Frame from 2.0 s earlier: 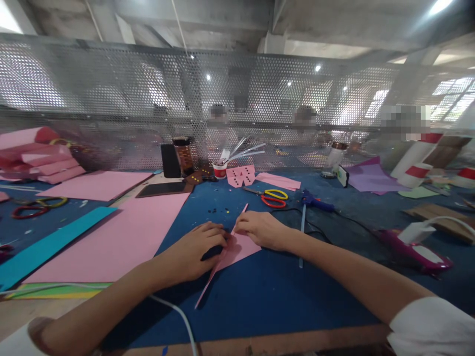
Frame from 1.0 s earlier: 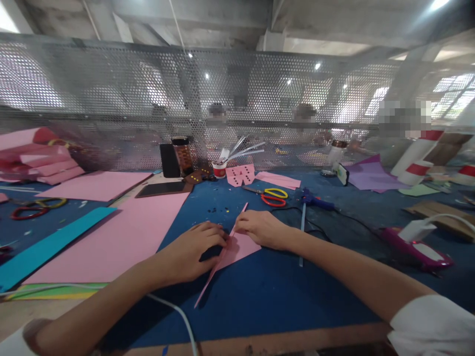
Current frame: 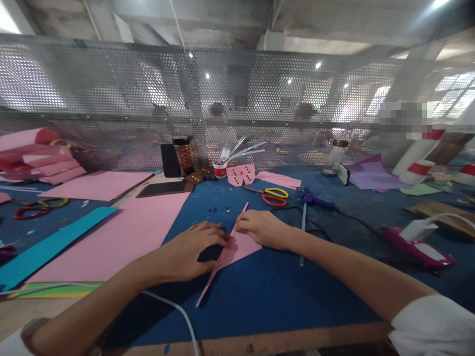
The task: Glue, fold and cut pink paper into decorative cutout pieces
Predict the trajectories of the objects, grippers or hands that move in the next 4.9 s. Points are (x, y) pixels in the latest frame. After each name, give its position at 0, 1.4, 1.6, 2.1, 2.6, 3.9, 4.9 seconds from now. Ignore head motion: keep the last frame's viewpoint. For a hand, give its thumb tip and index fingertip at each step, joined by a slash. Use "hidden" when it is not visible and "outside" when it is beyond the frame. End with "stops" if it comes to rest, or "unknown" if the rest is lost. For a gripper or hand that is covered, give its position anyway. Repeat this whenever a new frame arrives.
left hand: (215, 262)/(231, 248) (214, 280)/(231, 245) (215, 280)/(231, 246) (215, 274)/(230, 247) (216, 274)/(230, 248) (214, 274)/(232, 248) (210, 261)/(232, 247)
right hand: (245, 229)/(236, 232) (244, 229)/(235, 232) (245, 231)/(235, 233) (237, 228)/(233, 233) (233, 232)/(234, 232) (237, 226)/(233, 228) (261, 199)/(255, 198)

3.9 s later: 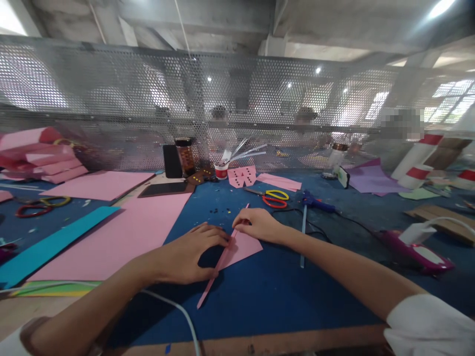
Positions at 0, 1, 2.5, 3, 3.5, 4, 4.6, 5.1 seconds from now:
scissors with red and yellow handles: (270, 198) (270, 198) (245, 208) (244, 208) (244, 207) (249, 199) (246, 201) (243, 209)
left hand: (216, 275)/(233, 249) (212, 262)/(233, 248) (215, 263)/(231, 250) (221, 265)/(231, 251) stops
right hand: (238, 227)/(234, 229) (262, 201)/(257, 200) (228, 222)/(235, 229) (228, 223)/(235, 230) (228, 222)/(235, 228) (236, 209)/(242, 216) (233, 213)/(240, 219) (228, 227)/(233, 231)

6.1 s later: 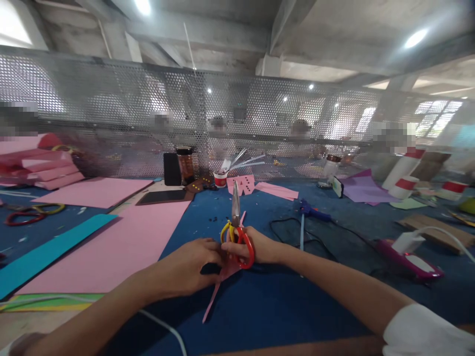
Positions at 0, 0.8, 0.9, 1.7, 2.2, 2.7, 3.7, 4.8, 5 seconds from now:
folded pink paper triangle: (229, 266) (228, 267) (228, 267) (234, 261) (236, 256) stops
scissors with red and yellow handles: (236, 227) (235, 231) (235, 231) (240, 219) (246, 211) (246, 210) (248, 206) (255, 203) (257, 200)
left hand: (217, 279)/(225, 277) (219, 284)/(227, 289) (219, 284)/(226, 289) (219, 281)/(224, 286) stops
right hand: (222, 249)/(232, 252) (220, 254)/(229, 258) (220, 252)/(229, 257) (227, 236)/(232, 243) (232, 224)/(239, 232) (233, 222)/(239, 231) (236, 218)/(241, 225) (241, 209)/(245, 218) (246, 208)/(250, 211)

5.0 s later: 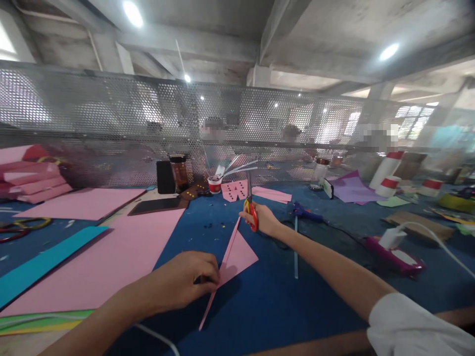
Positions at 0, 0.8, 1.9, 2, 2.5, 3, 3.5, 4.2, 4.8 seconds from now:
folded pink paper triangle: (234, 259) (233, 259) (225, 257) (223, 249) (226, 246) (226, 246) (227, 245) (228, 240) (231, 255)
scissors with red and yellow handles: (250, 205) (257, 213) stops
left hand: (217, 286)/(220, 292) (219, 282)/(218, 289) (218, 256)/(218, 264) unknown
right hand: (240, 213)/(245, 216) (261, 217)/(262, 213) (244, 229)/(242, 231) (247, 228)/(244, 230) (254, 237)/(252, 239) (253, 233)/(248, 231) (240, 260)/(239, 256) (243, 245)/(244, 246) (242, 259)/(244, 256)

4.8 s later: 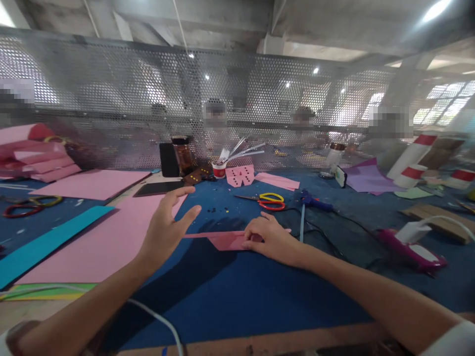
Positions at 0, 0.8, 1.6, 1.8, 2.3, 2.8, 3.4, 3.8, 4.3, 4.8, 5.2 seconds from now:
left hand: (201, 207)/(197, 192) (232, 274)/(241, 251) (235, 288)/(239, 256) (236, 287)/(241, 261) stops
right hand: (244, 245)/(247, 242) (246, 237)/(246, 237) (251, 236)/(246, 240) (252, 237)/(244, 241) (252, 238)/(245, 242) (252, 239)/(244, 243) (250, 240)/(245, 243) (246, 247)/(242, 242) (243, 256)/(238, 240) (242, 258)/(237, 240) (244, 260)/(237, 240)

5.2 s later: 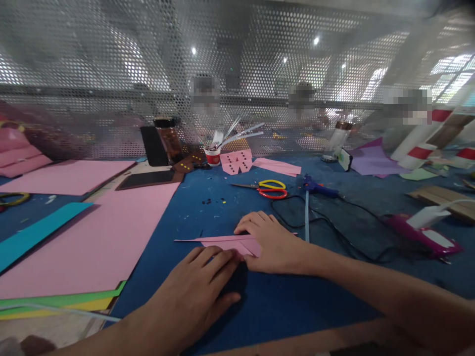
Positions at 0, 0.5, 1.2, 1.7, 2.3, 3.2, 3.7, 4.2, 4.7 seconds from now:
folded pink paper triangle: (236, 244) (239, 246) (245, 247) (245, 247) stops
left hand: (238, 292)/(243, 260) (229, 277)/(242, 261) (233, 253)/(232, 257) (231, 255)/(237, 254) (231, 254)/(236, 255) (218, 258)/(234, 253) (228, 253)/(232, 252) stops
right hand: (246, 258)/(236, 235) (261, 258)/(237, 238) (261, 258)/(238, 236) (261, 258)/(238, 236) (262, 258)/(237, 236) (262, 259)/(238, 238) (262, 259)/(238, 237) (243, 262)/(235, 235) (247, 257)/(235, 235)

